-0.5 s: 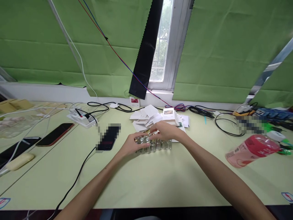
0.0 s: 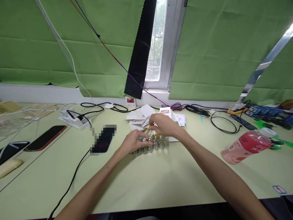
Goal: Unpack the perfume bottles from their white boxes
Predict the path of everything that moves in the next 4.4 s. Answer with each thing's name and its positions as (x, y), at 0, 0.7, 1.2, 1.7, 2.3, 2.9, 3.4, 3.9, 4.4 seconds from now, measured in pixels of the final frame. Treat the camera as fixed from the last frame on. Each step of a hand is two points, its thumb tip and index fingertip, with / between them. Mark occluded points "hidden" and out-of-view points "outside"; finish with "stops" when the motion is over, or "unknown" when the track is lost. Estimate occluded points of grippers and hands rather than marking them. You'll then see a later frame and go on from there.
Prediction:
small glass perfume bottle with gold cap: (152, 128) (154, 135) hidden hidden hidden hidden hidden hidden hidden
small glass perfume bottle with gold cap: hidden hidden (156, 128) (155, 133) (157, 105) (159, 131) (160, 133) hidden hidden
small glass perfume bottle with metallic cap: hidden hidden hidden hidden hidden hidden hidden (161, 124) (164, 134)
right hand: (149, 128)/(151, 129) (154, 138)/(155, 138) (155, 127)/(153, 129) (154, 136)/(156, 137) (152, 109)/(155, 112) (158, 134)/(161, 135) (162, 137)/(161, 139) (158, 125)/(159, 126) (163, 132)/(164, 133)

